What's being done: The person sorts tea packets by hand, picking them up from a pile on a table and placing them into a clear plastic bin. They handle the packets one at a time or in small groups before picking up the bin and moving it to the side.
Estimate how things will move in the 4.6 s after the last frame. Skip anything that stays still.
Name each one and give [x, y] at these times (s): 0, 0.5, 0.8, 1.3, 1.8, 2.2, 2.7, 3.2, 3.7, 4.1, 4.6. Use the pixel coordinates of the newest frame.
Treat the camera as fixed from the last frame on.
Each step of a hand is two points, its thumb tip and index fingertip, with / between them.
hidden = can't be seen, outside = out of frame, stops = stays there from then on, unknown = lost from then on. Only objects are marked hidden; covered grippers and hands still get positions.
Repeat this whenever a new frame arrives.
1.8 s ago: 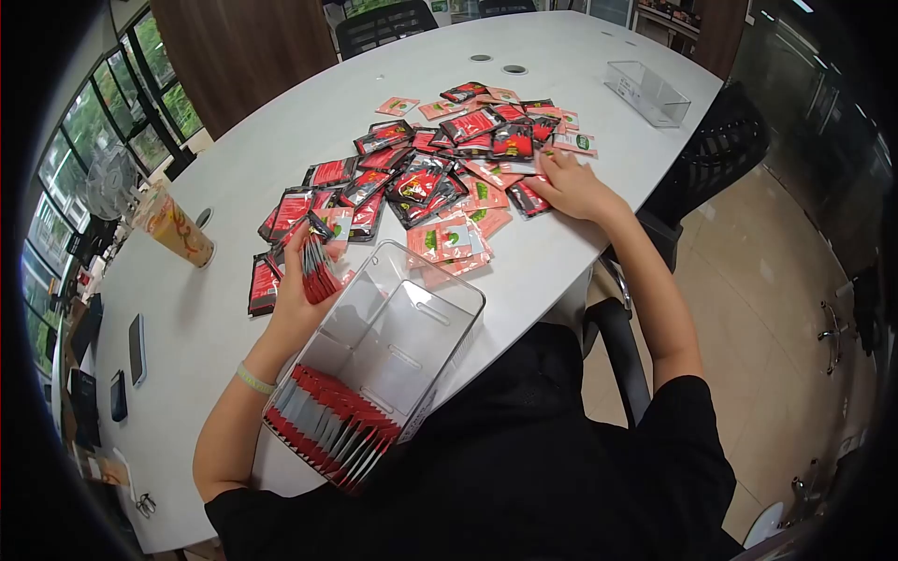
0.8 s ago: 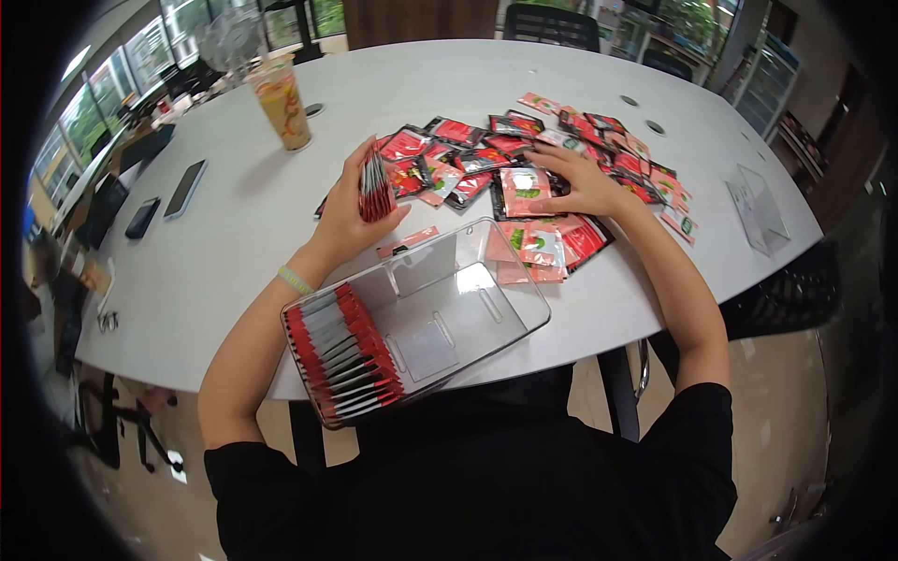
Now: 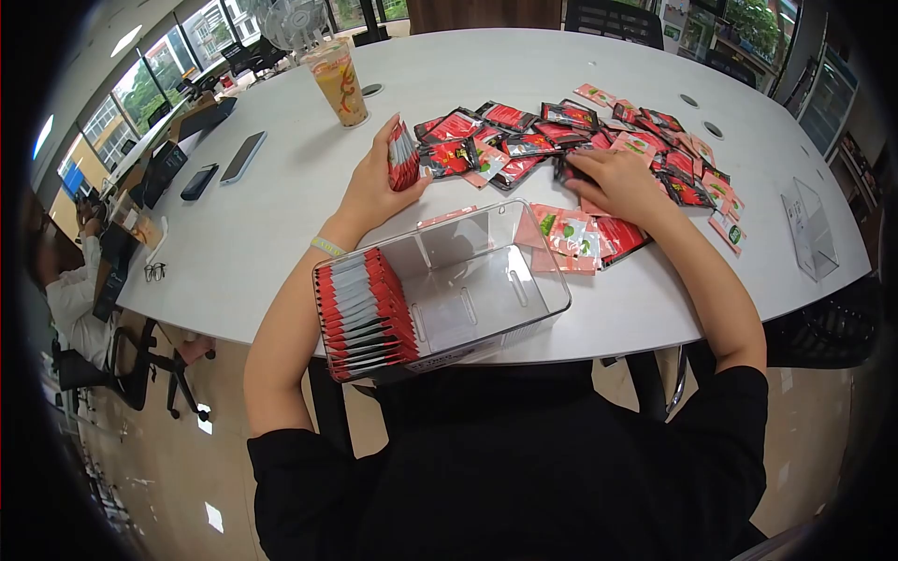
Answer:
stack of red tea packets: [403, 156] [412, 162] [421, 169] [425, 172] [426, 173] [429, 168] [432, 165] [428, 166] [427, 166] [426, 165] [414, 157]
red and black sachet: [575, 171] [660, 147] [661, 164] [644, 178] [610, 193] [599, 203] stops
left hand: [424, 179]/[396, 115] [433, 188]/[410, 118] [439, 197]/[423, 123] [444, 203]/[426, 125] [444, 203]/[427, 127] [448, 197]/[428, 120] [450, 195]/[432, 119] [445, 194]/[431, 123] [444, 192]/[427, 122] [443, 192]/[427, 121] [435, 182]/[404, 116]
right hand: [574, 184]/[572, 157] [671, 119]/[674, 105] [671, 142]/[680, 142] [644, 153]/[657, 148] [608, 167]/[613, 142] [627, 143]/[634, 123] [644, 140]/[660, 136] [604, 137]/[606, 115] [598, 126]/[576, 114] [619, 139]/[623, 135] [543, 142]/[564, 131]

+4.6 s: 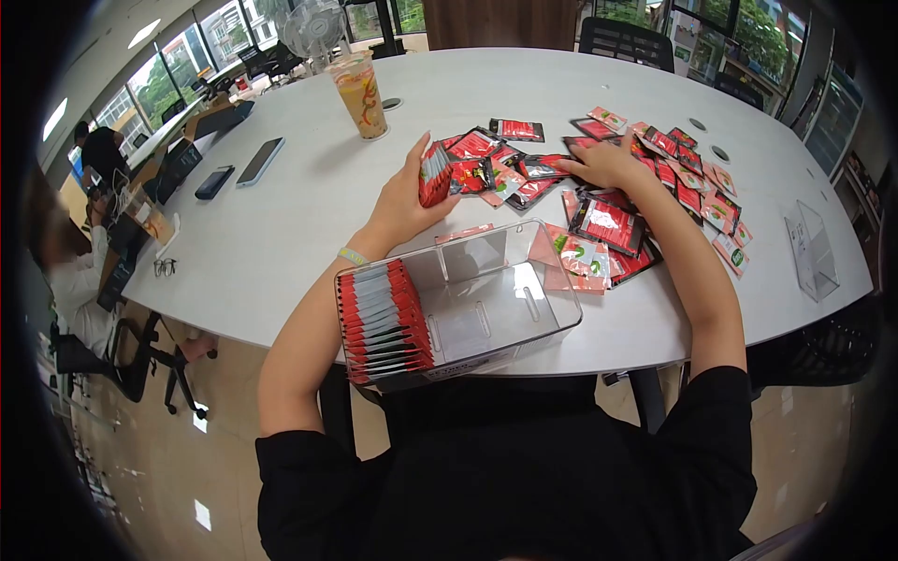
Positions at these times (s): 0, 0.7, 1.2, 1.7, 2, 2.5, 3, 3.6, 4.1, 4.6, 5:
stack of red tea packets: [435, 174] [407, 155] [420, 168] [478, 227] [502, 231] [505, 195] [462, 129] [487, 180] [478, 256] [473, 292] [472, 289]
left hand: [454, 199]/[427, 134] [419, 156]/[388, 138] [426, 166]/[417, 148] [466, 252]/[480, 181] [484, 254]/[503, 188] [501, 225]/[497, 147] [471, 143]/[445, 83] [477, 217]/[491, 147] [428, 310]/[373, 215] [460, 361]/[391, 246] [456, 364]/[396, 244]
right hand: [557, 165]/[577, 154] [492, 184]/[505, 154] [589, 168]/[596, 146] [614, 231]/[633, 188] [616, 258]/[649, 204] [618, 245]/[646, 211] [583, 192]/[601, 131] [457, 243]/[417, 91] [501, 293]/[417, 208] [499, 319]/[424, 231] [492, 307]/[428, 220]

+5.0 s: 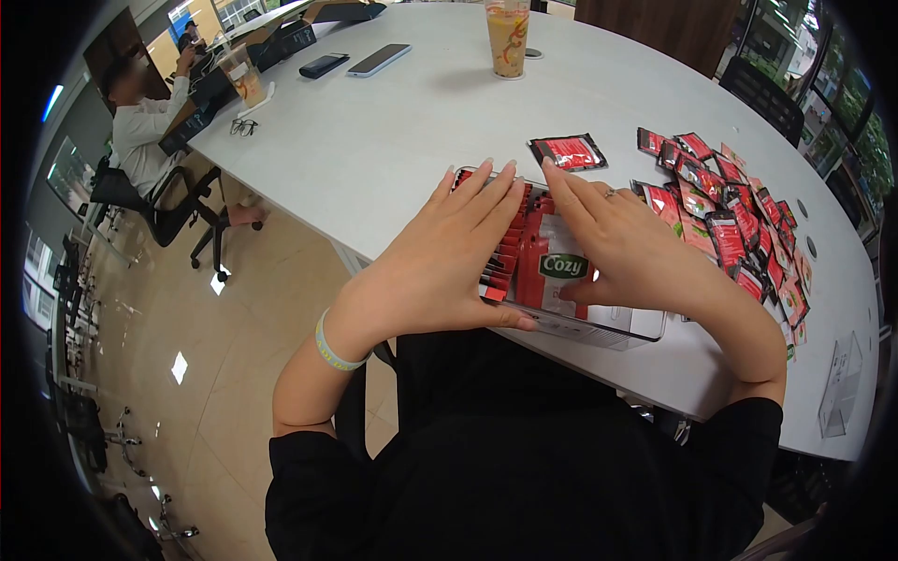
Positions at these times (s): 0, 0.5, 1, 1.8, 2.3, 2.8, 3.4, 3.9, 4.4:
clear plastic bin: [556, 273] [551, 269] [553, 267] [542, 256] [552, 256] [560, 256] stops
stack of red tea packets: [556, 261] [549, 240] [557, 247] [559, 247] [560, 236] [567, 232] stops
stack of pink tea packets: hidden hidden hidden hidden hidden hidden hidden [575, 152] [558, 129]
pink tea packet: [612, 198] [612, 198] [612, 198] [612, 198] [612, 198] [612, 198] [612, 198] [611, 184] [610, 172]
left hand: [523, 327]/[518, 181] [517, 324]/[529, 181] [517, 331]/[544, 193] [484, 334]/[527, 196] [471, 346]/[537, 225] [477, 228]/[513, 142] [579, 95]/[601, 111] [575, 131]/[584, 153] [564, 142]/[579, 118]
right hand: [578, 286]/[558, 172] [570, 276]/[555, 167] [565, 263]/[546, 147] [555, 294]/[610, 167] [711, 265]/[761, 200] [690, 274]/[691, 252] [632, 177]/[624, 167] [616, 181]/[614, 149] [621, 190]/[627, 177]

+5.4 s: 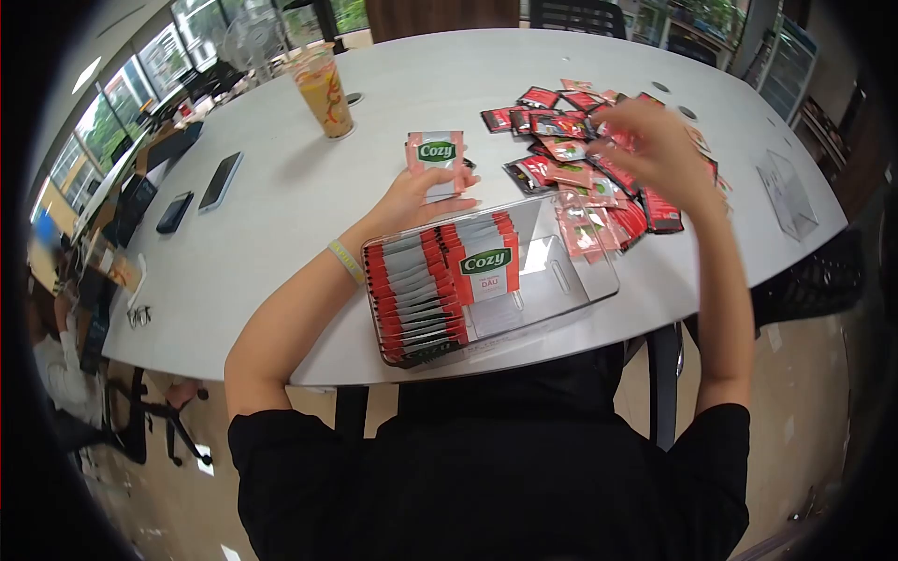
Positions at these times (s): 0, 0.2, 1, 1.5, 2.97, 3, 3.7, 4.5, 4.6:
stack of pink tea packets: [435, 163] [446, 162] [476, 161] [498, 172] [444, 156] [444, 156] [447, 162] stops
pink tea packet: [570, 174] [564, 173] [505, 153] [508, 166] hidden hidden hidden hidden hidden
left hand: [452, 168]/[463, 165] [462, 167]/[468, 161] [509, 187]/[485, 145] [517, 202]/[506, 160] [469, 174]/[473, 152] [469, 175]/[474, 153] [458, 173]/[471, 145] [438, 133]/[455, 120] [446, 135]/[461, 126]
right hand: [601, 147]/[599, 120] [564, 196]/[569, 182] [541, 164]/[531, 154] [528, 178]/[517, 166] [484, 172]/[485, 182] [485, 171]/[485, 183] [564, 155]/[573, 147] [564, 184]/[577, 168] [551, 168]/[568, 157]

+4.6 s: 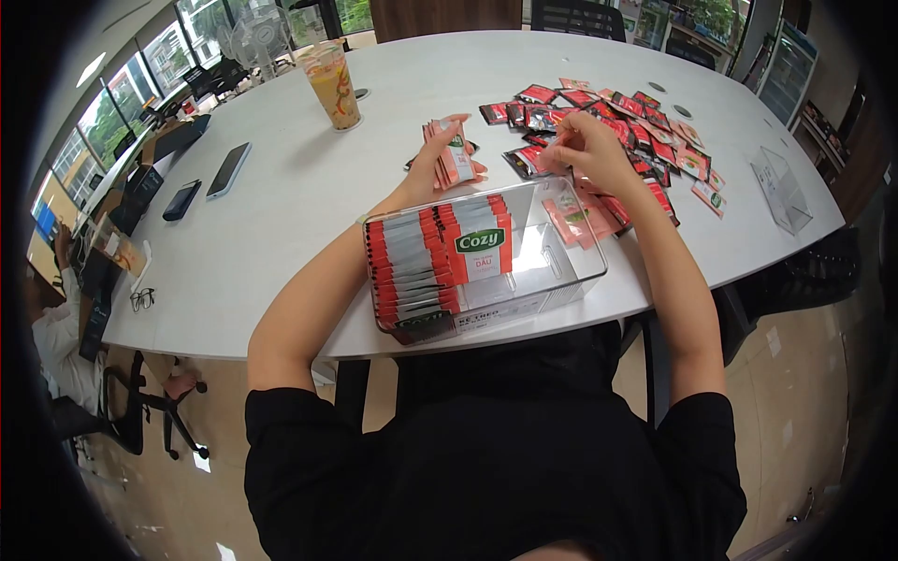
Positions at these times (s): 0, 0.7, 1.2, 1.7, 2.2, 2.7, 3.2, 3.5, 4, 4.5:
stack of pink tea packets: [449, 153] [455, 154] [451, 156] [463, 157] [469, 157] [469, 163] [472, 164] [472, 164] [465, 155] [481, 162]
pink tea packet: hidden hidden hidden [556, 188] [527, 154] [495, 149] hidden hidden hidden hidden
left hand: [450, 124]/[464, 117] [466, 157]/[464, 115] [476, 156]/[455, 111] [498, 189]/[480, 125] [493, 187]/[473, 122] [502, 192]/[488, 123] [503, 191]/[490, 132] [502, 190]/[489, 128] [495, 182]/[464, 124] [501, 192]/[489, 143]
right hand: [548, 157]/[564, 146] [510, 156]/[505, 147] [582, 191]/[582, 184] [570, 200]/[565, 182] [522, 149]/[537, 142] [516, 121]/[505, 141] [575, 177]/[594, 163] [574, 158]/[582, 151] [531, 137]/[530, 142] [503, 185]/[499, 158]

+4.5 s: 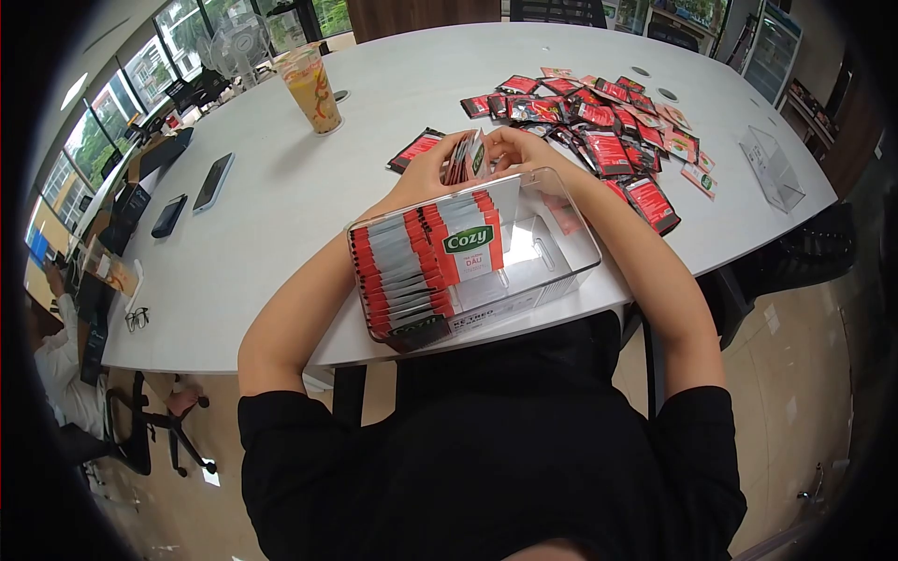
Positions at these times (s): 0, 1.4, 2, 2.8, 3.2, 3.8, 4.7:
stack of pink tea packets: [464, 157] [463, 150] [558, 97] [487, 266] [485, 266] stops
left hand: [486, 186]/[471, 137] [469, 169]/[438, 114] [478, 171]/[438, 108] [483, 179]/[459, 114] unknown
right hand: [488, 179]/[483, 152] [462, 184]/[463, 141] [550, 140]/[546, 85] [506, 300]/[502, 243] [496, 301]/[508, 227] [516, 303]/[527, 266] [523, 297]/[521, 243]

